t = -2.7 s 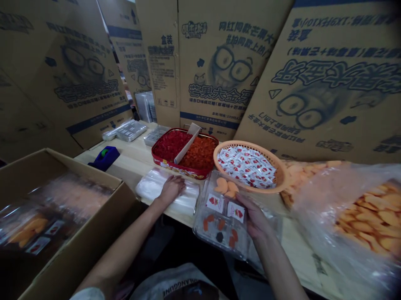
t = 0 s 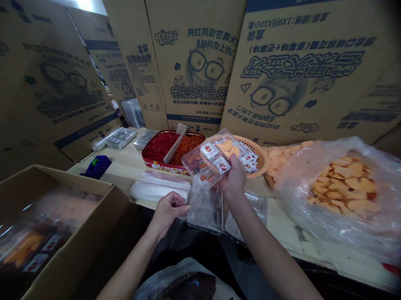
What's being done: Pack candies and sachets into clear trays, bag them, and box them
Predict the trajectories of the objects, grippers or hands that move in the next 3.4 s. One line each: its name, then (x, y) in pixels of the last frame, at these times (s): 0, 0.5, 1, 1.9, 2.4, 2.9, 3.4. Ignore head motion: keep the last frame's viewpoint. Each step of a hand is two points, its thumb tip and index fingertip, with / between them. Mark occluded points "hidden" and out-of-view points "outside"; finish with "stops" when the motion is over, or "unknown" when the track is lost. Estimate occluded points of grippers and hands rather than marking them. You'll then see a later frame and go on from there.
clear tray filled with orange gummies and sachets: (211, 159) (215, 160) (207, 162) (208, 166) (206, 174) (201, 181) (192, 195)
clear plastic bag: (199, 208) (201, 208) (202, 207) (196, 208) (198, 215) (197, 227) (192, 208)
left hand: (190, 207)/(182, 202) (187, 204)/(179, 203) (185, 198)/(179, 199) (183, 197)/(177, 197) (185, 198)/(183, 197) (188, 199)/(191, 204) (181, 186)/(183, 184)
right hand: (233, 154)/(231, 155) (236, 157)/(236, 158) (229, 159)/(229, 158) (227, 160)/(228, 160) (221, 163)/(222, 158) (212, 161)/(213, 160) (199, 176)/(198, 172)

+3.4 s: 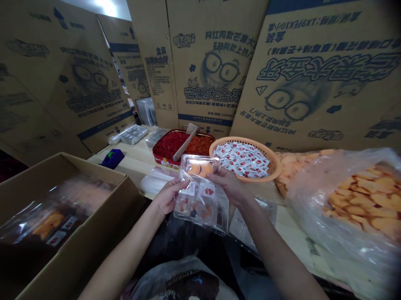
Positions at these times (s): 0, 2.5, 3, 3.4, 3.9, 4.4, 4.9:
clear compartment tray: (254, 225) hidden (252, 225) (255, 223) (253, 218) stops

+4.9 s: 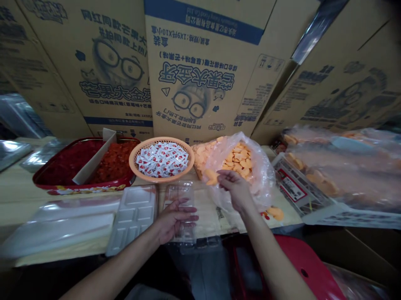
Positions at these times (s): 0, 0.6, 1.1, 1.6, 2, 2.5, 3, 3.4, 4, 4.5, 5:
clear compartment tray: (179, 212) (181, 213) (179, 213) (168, 214) (158, 216) (149, 218) (125, 221) (94, 221) (86, 215) (88, 208) (83, 211)
orange mango-shaped candy: (211, 177) (190, 194) (183, 194) (160, 196) (151, 198) (144, 200) (121, 203) (90, 200) (81, 197) (76, 195) (61, 200)
orange mango-shaped candy: hidden hidden hidden (174, 187) (163, 190) (158, 191) (132, 200) (106, 195) (96, 190) (87, 186) (75, 191)
white sachet with red print: hidden hidden hidden hidden hidden hidden hidden hidden hidden (99, 187) (74, 213)
left hand: (191, 216)/(187, 201) (194, 218)/(189, 204) (185, 219)/(182, 202) (167, 221)/(162, 204) (153, 224)/(151, 206) (146, 229)/(144, 208) (125, 232)/(128, 213) (90, 233)/(97, 208) (83, 224)/(87, 203) (87, 222)/(87, 201) (77, 225)/(75, 203)
right hand: (218, 178)/(217, 173) (217, 177)/(215, 177) (236, 167)/(236, 168) (177, 192)/(179, 195) (167, 190)/(167, 184) (161, 191)/(159, 185) (144, 195)/(139, 198) (158, 173)/(155, 169) (158, 172)/(157, 172) (100, 182)/(110, 182) (97, 184)/(112, 178)

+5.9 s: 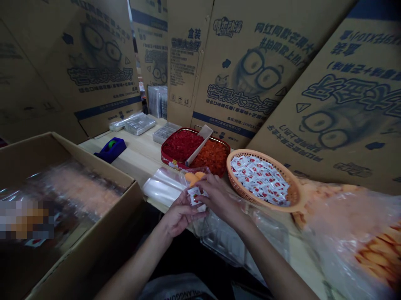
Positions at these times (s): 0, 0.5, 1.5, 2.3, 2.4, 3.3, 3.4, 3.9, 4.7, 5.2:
clear compartment tray: (200, 198) (193, 196) (176, 186) (175, 185) (174, 184) (173, 184) stops
orange mango-shaped candy: (191, 178) (182, 177) (163, 174) (161, 173) (161, 172) (160, 173) (160, 173) (157, 170) stops
orange mango-shaped candy: (200, 176) (191, 175) (171, 170) (170, 169) (169, 169) (169, 169) (168, 169) (165, 167) stops
white sachet with red print: (194, 196) (189, 192) (168, 188) (166, 187) (165, 186) (165, 186) (165, 186) (162, 183) stops
small red and dark gummies: hidden hidden hidden hidden hidden hidden hidden (178, 178) (183, 189) (181, 188)
left hand: (197, 214)/(196, 188) (193, 209)/(187, 184) (170, 199)/(165, 179) (167, 196)/(163, 178) (166, 197)/(162, 178) (165, 197)/(163, 179) (165, 197)/(162, 179) (165, 192)/(161, 176) stops
right hand: (199, 198)/(195, 190) (197, 185)/(198, 189) (188, 159)/(184, 161) (181, 152)/(179, 153) (181, 153)/(178, 153) (183, 159)/(181, 162) (184, 159)/(182, 160) (181, 175)/(179, 178) (187, 163)/(185, 163) (186, 152)/(187, 150)

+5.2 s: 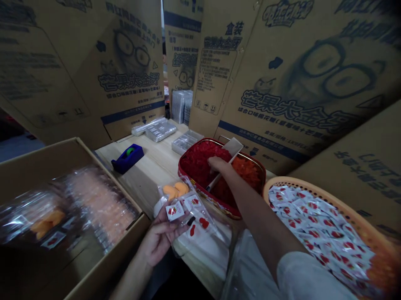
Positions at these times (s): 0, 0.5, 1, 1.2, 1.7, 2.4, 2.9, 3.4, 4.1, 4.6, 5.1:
clear compartment tray: (187, 212) (188, 211) (192, 225) (195, 227) (200, 233) (202, 243) (201, 243) (220, 275) (235, 283) (276, 288) (285, 295)
orange mango-shaped candy: (170, 192) (172, 192) (178, 200) (181, 202) (184, 207) (187, 214) (186, 214) (207, 231) (225, 233) (273, 237) (283, 243)
orange mango-shaped candy: (182, 188) (182, 189) (190, 199) (193, 201) (197, 205) (201, 214) (201, 213) (216, 224) (242, 242) (296, 253) (306, 262)
white sachet with red print: (175, 211) (176, 210) (182, 220) (184, 222) (186, 229) (188, 239) (186, 238) (204, 264) (220, 265) (262, 263) (270, 267)
white sachet with red print: (193, 203) (194, 202) (201, 214) (203, 217) (209, 225) (211, 236) (210, 236) (228, 269) (252, 280) (300, 293) outside
small red and dark gummies: (198, 224) (199, 224) (201, 242) (202, 251) (214, 253) (215, 266) (212, 266) outside outside outside outside
small red gummies: hidden hidden (191, 251) (192, 256) (195, 260) (194, 272) (191, 272) outside outside outside outside
clear plastic tray lid: (252, 268) (252, 268) (252, 268) (252, 268) (252, 268) (252, 268) outside outside outside outside outside
clear plastic bag: hidden hidden hidden hidden hidden hidden hidden (181, 231) (181, 231) (181, 231) (204, 242)
left hand: (175, 226)/(173, 198) (177, 226)/(175, 198) (183, 240)/(183, 206) (184, 243)/(184, 206) (186, 252)/(186, 212) (186, 262)/(187, 219) (184, 262)/(186, 220) (194, 255)/(206, 241) (224, 280)/(225, 245) (217, 231)/(215, 227) (212, 228)/(214, 228)
right hand: (206, 169)/(209, 166) (213, 162)/(212, 162) (194, 250)/(189, 256) (197, 246)/(193, 251) (224, 169)/(216, 167) (261, 245)/(254, 232) (273, 253)/(263, 247) (213, 207)/(215, 209) (251, 262)/(245, 251) (304, 283)/(299, 268) (312, 290)/(310, 275)

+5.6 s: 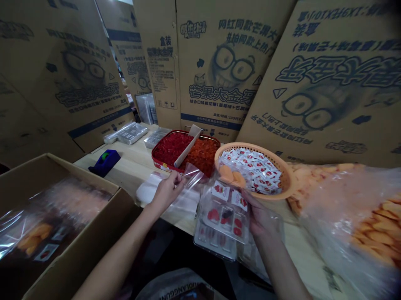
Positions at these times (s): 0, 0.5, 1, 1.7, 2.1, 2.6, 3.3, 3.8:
clear compartment tray: (228, 202) (212, 210) (211, 212) (224, 199) (222, 158) (224, 164) (220, 172) (213, 181)
orange mango-shaped candy: (226, 173) (206, 178) (206, 182) (226, 173) (235, 142) (239, 150) (232, 154) (218, 160)
orange mango-shaped candy: (238, 179) (217, 182) (216, 184) (238, 180) (243, 152) (247, 158) (242, 162) (230, 166)
white sachet with red print: (220, 190) (203, 201) (202, 204) (217, 185) (216, 147) (220, 152) (214, 162) (204, 176)
white sachet with red print: (239, 199) (222, 206) (221, 208) (235, 198) (230, 167) (232, 171) (228, 178) (223, 187)
small red and dark gummies: (232, 223) (220, 236) (220, 238) (222, 218) (208, 177) (210, 179) (210, 191) (210, 204)
small red gummies: (213, 215) (201, 235) (201, 238) (205, 205) (197, 159) (202, 161) (197, 175) (192, 194)
clear plastic tray lid: (228, 203) (212, 212) (211, 214) (224, 200) (223, 159) (225, 165) (220, 173) (214, 182)
clear plastic bag: (180, 188) (186, 223) (187, 226) (183, 222) (192, 221) (203, 221) (209, 219) (211, 224)
left hand: (184, 181)/(180, 183) (191, 189)/(183, 190) (195, 203)/(193, 190) (185, 197)/(179, 195) (194, 208)/(187, 200) (200, 215)/(190, 205) (192, 204)/(184, 198) (190, 199)/(184, 191)
right hand: (239, 193)/(240, 189) (221, 196)/(219, 189) (219, 199)/(218, 194) (236, 189)/(238, 187) (237, 160)/(235, 156) (237, 165)/(238, 163) (234, 173)/(238, 169) (226, 180)/(229, 172)

